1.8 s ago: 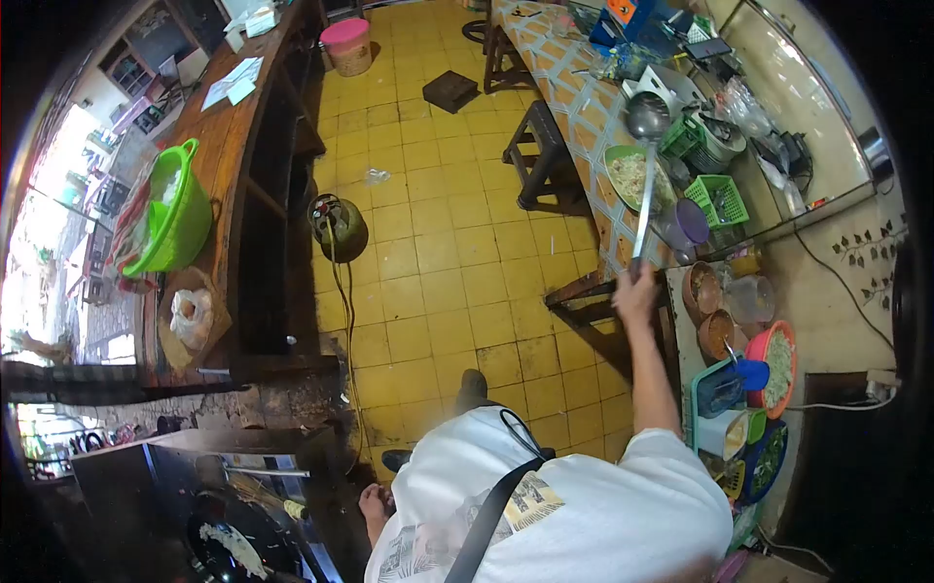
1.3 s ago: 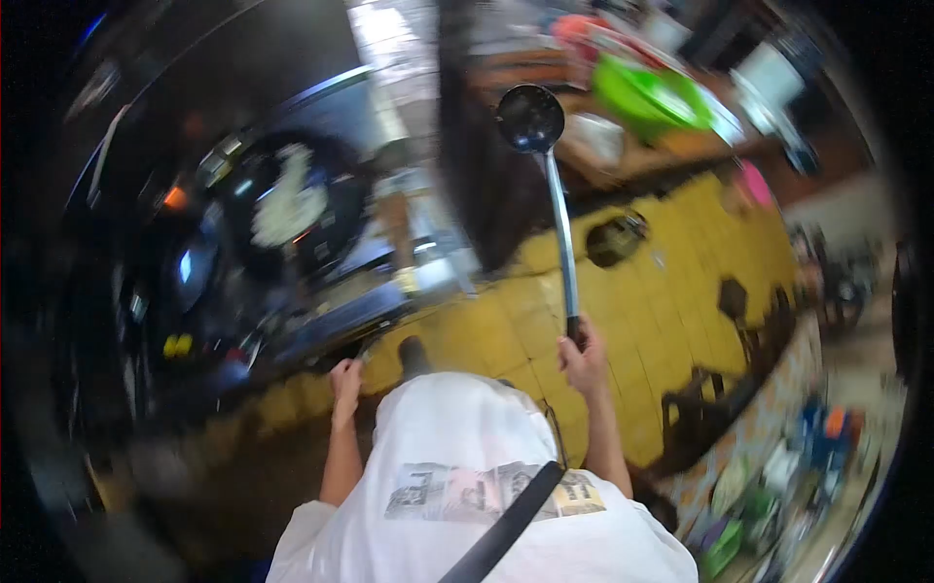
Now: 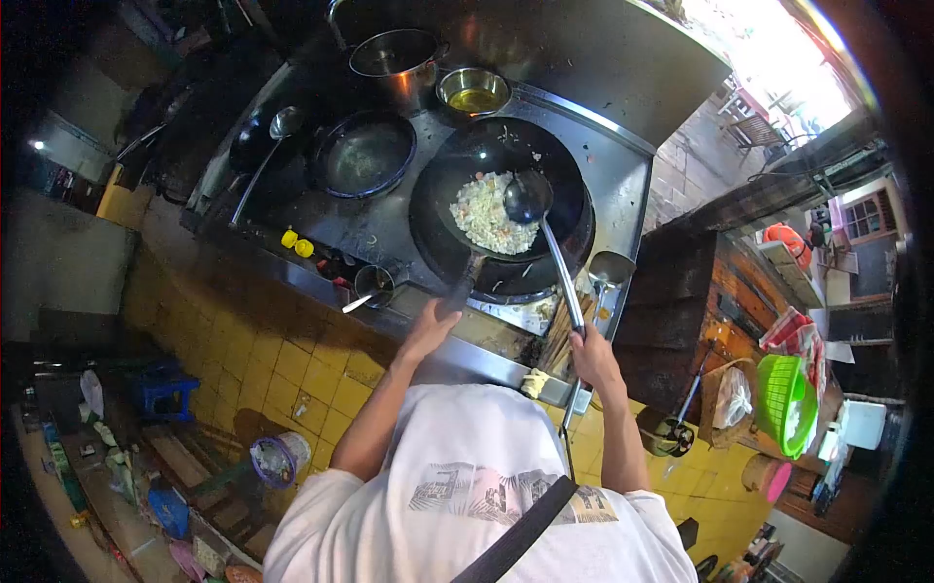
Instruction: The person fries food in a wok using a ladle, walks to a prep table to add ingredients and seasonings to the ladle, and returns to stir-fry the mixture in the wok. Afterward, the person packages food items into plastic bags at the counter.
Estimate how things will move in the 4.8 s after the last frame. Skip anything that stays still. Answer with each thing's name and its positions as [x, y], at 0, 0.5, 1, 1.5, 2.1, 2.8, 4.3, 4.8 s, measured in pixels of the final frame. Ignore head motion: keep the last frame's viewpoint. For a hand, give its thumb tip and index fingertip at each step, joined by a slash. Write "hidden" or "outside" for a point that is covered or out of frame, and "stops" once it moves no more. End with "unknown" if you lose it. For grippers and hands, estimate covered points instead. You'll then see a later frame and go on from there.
long-handled metal ladle: [552, 245] [530, 226] [527, 231] [521, 208] [533, 253] [531, 243] [514, 268] [509, 277]
black wok with handle: [504, 192] [503, 189] [504, 192] [501, 189] [503, 191] [506, 190] [492, 214] [489, 229]
left hand: [457, 315]/[446, 304] [464, 311]/[454, 315] [464, 315]/[459, 312] [462, 314]/[459, 317] [465, 313]/[464, 313] [464, 314]/[461, 315] [491, 316]/[484, 322] [476, 393]/[475, 396]
right hand: [574, 338]/[583, 338] [539, 343]/[552, 347] [527, 330]/[537, 339] [520, 300]/[529, 313] [538, 341]/[548, 348] [535, 343]/[543, 352] [556, 373]/[567, 374] [577, 403]/[580, 373]

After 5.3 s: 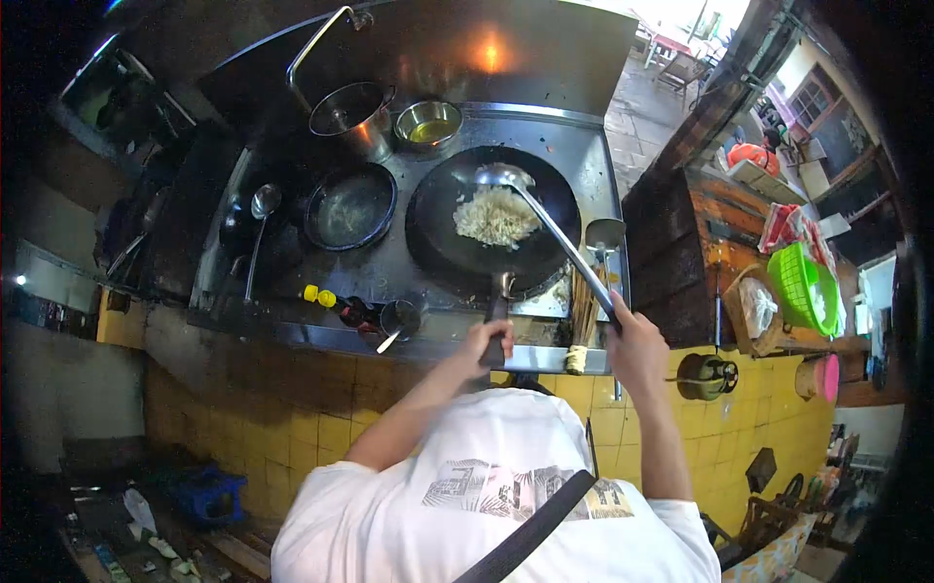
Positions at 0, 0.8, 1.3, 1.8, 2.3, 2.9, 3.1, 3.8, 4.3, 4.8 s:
long-handled metal ladle: [547, 219] [513, 257] [614, 320] [769, 483] [781, 526] [784, 559] [782, 569] outside outside outside
black wok with handle: [493, 219] [498, 200] [498, 200] [498, 200] hidden hidden hidden hidden hidden hidden
left hand: [510, 321]/[506, 333] [493, 380]/[495, 385] [593, 388]/[596, 394] [722, 531]/[717, 526] [756, 535]/[755, 531] [776, 555]/[777, 553] [778, 563]/[780, 560] [776, 574]/[774, 573] [776, 570]/[772, 571] [761, 576]/[760, 577]
right hand: [616, 329]/[615, 291] [545, 325]/[547, 327] [635, 413]/[624, 394] [707, 539]/[719, 530] outside outside outside outside outside outside

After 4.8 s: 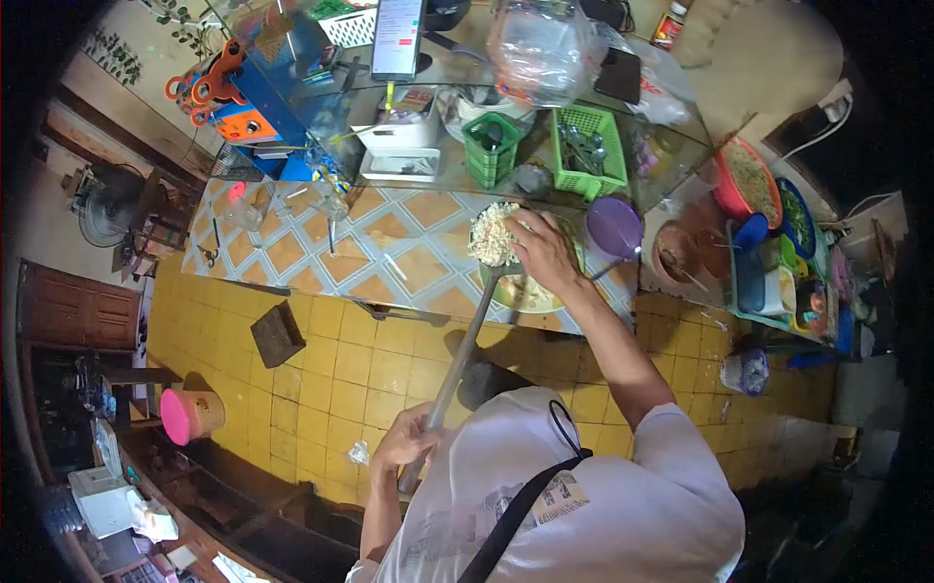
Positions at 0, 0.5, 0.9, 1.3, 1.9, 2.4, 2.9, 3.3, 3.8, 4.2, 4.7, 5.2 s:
long-handled metal ladle: [480, 313] [517, 314] [530, 316] [550, 330] [576, 359] [571, 329] [544, 367] [545, 408] [595, 405] [656, 359] [741, 306] [749, 321]
small metal spoon: hidden hidden [587, 215] [535, 230] [539, 256] [540, 235] [555, 242] [531, 229] [679, 269] hidden hidden hidden
left hand: [449, 433]/[446, 426] [516, 420]/[514, 417] [565, 414]/[558, 418] [581, 423]/[575, 428] [606, 432]/[601, 439] [599, 415]/[595, 420] [586, 438]/[584, 442] [592, 472]/[593, 475] [626, 477]/[624, 478] [676, 454]/[671, 453] [768, 394]/[759, 394] [776, 406]/[768, 407]
right hand: [517, 244]/[512, 223] [547, 243]/[538, 227] [550, 246]/[545, 240] [549, 262]/[540, 257] [547, 278]/[537, 272] [544, 252]/[539, 244] [549, 246]/[545, 240] [531, 236]/[526, 236] [681, 283]/[675, 271] [792, 318]/[791, 301] [760, 277]/[757, 278] [765, 269]/[764, 269]

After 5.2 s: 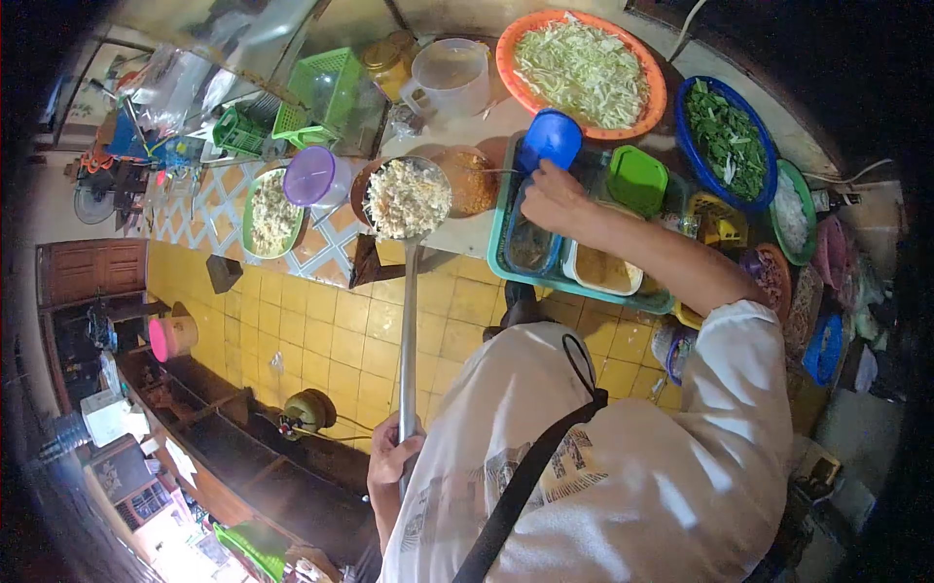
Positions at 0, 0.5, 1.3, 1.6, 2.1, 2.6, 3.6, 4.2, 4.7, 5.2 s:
long-handled metal ladle: [410, 291] [418, 339] [478, 319] [489, 313] [499, 318] [490, 317] [491, 313] [498, 309] [499, 313] [506, 318]
left hand: [421, 439]/[417, 433] [439, 470]/[433, 465] [464, 463]/[467, 447] [466, 455]/[472, 433] [474, 459]/[478, 433] [471, 458]/[476, 430] [475, 458]/[477, 428] [472, 450]/[476, 422] [470, 454]/[474, 426] [475, 454]/[480, 430]
right hand: [540, 206]/[544, 207] [612, 235]/[615, 237] [637, 268]/[629, 266] [648, 265]/[642, 258] [606, 243]/[610, 243] [637, 265]/[631, 260] [607, 258]/[607, 257] [642, 271]/[636, 266] [649, 271]/[641, 265] [614, 239]/[614, 238]

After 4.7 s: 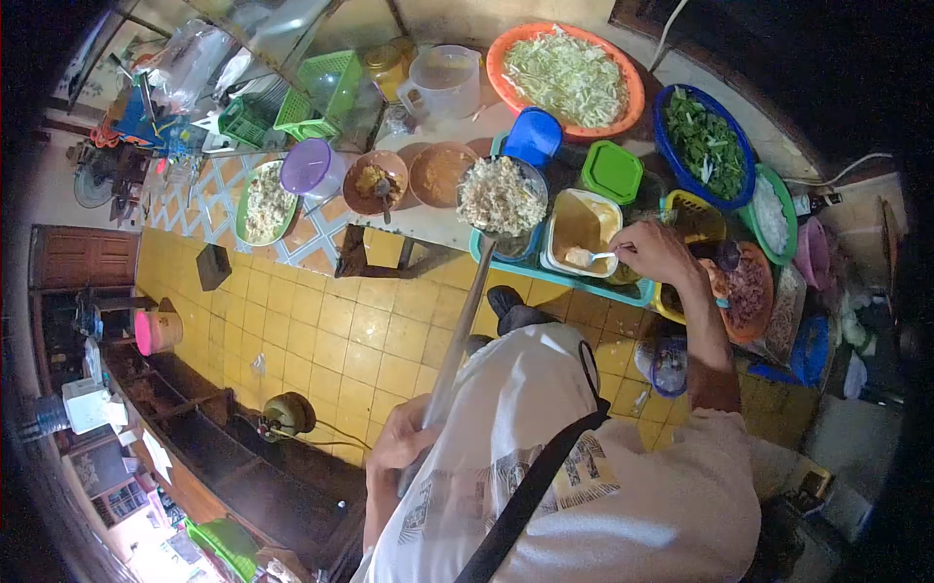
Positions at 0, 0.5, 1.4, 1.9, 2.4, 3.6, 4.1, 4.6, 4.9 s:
long-handled metal ladle: [477, 289] [483, 292] [461, 298] [471, 288] [481, 290] [448, 303] [471, 301] [486, 302] [497, 287]
small metal spoon: [591, 257] [589, 254] [585, 251] [591, 239] [582, 209] [587, 253] [591, 246] [607, 235] hidden
right hand: [623, 251]/[616, 247] [591, 226]/[591, 226] [596, 246]/[596, 242] [628, 237]/[623, 232] [633, 212]/[628, 205] [597, 249]/[594, 249] [625, 247]/[625, 244] [636, 246]/[632, 243] [676, 299]/[702, 290]

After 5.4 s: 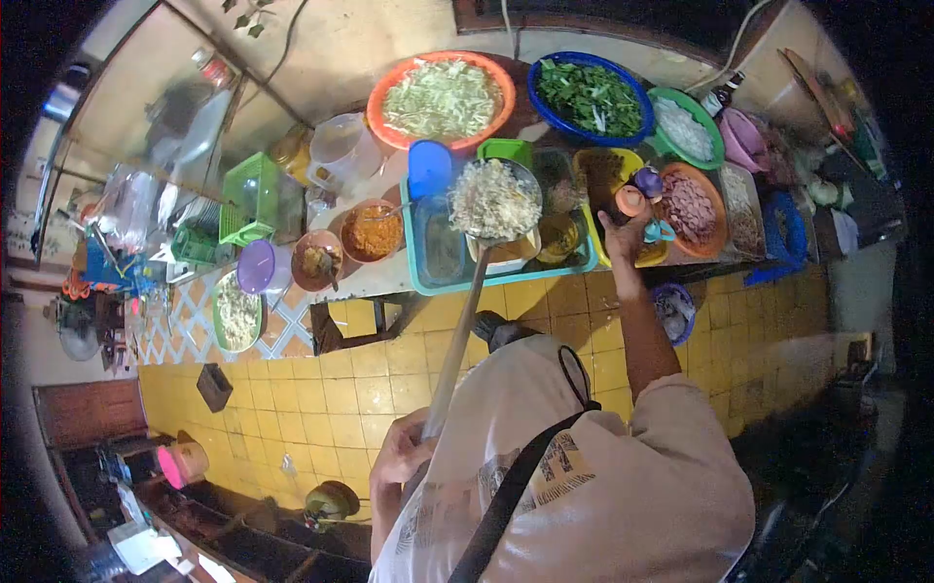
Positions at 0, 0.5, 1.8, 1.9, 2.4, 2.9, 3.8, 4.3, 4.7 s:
long-handled metal ladle: [473, 296] [463, 316] [553, 235] [562, 223] [592, 215] [603, 226] [614, 183] [617, 225] [588, 382]
sauce bottle with orange cap: [629, 203] [577, 191] [629, 205] stops
sauce bottle with purple cap: [647, 182] [647, 182] [647, 182] [647, 182] [641, 155] [654, 123] [638, 175] stops
left hand: [444, 443]/[445, 416] [446, 458]/[448, 431] [559, 368]/[554, 350] [576, 353]/[569, 340] [624, 337]/[609, 321] [625, 349]/[610, 334] [647, 299]/[636, 297] [670, 359]/[654, 358] [657, 480]/[647, 472]
right hand: [599, 210]/[645, 195] [590, 220]/[579, 167] [634, 211]/[635, 184] [657, 197]/[656, 181] [641, 177]/[631, 141] [628, 130]/[616, 115] [720, 197]/[728, 180] [718, 194]/[723, 179] [728, 188]/[734, 174]

